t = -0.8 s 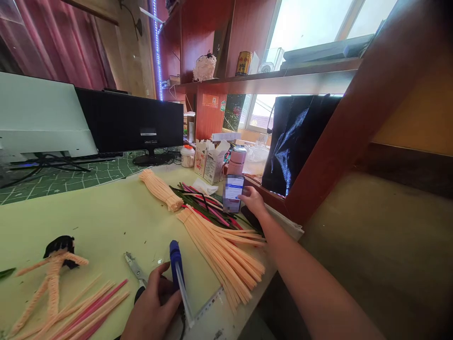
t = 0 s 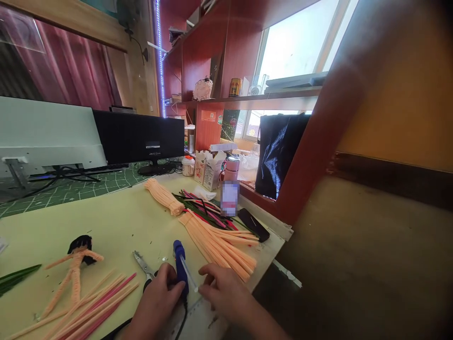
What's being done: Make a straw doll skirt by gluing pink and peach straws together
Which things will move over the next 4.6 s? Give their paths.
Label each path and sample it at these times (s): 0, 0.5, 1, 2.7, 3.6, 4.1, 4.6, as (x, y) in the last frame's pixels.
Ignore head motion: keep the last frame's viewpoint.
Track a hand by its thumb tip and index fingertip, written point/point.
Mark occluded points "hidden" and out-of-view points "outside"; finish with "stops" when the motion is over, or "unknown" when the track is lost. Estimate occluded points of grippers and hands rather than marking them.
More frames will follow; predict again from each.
blue hot glue gun: (180, 263) (180, 266) (181, 264) (167, 261) stops
left hand: (180, 281)/(174, 282) (170, 287)/(173, 285) (168, 293)/(171, 290) outside outside outside outside
right hand: (204, 289)/(198, 277) (184, 280)/(185, 269) (181, 281)/(182, 281) outside outside outside/(8, 327) outside/(104, 332)

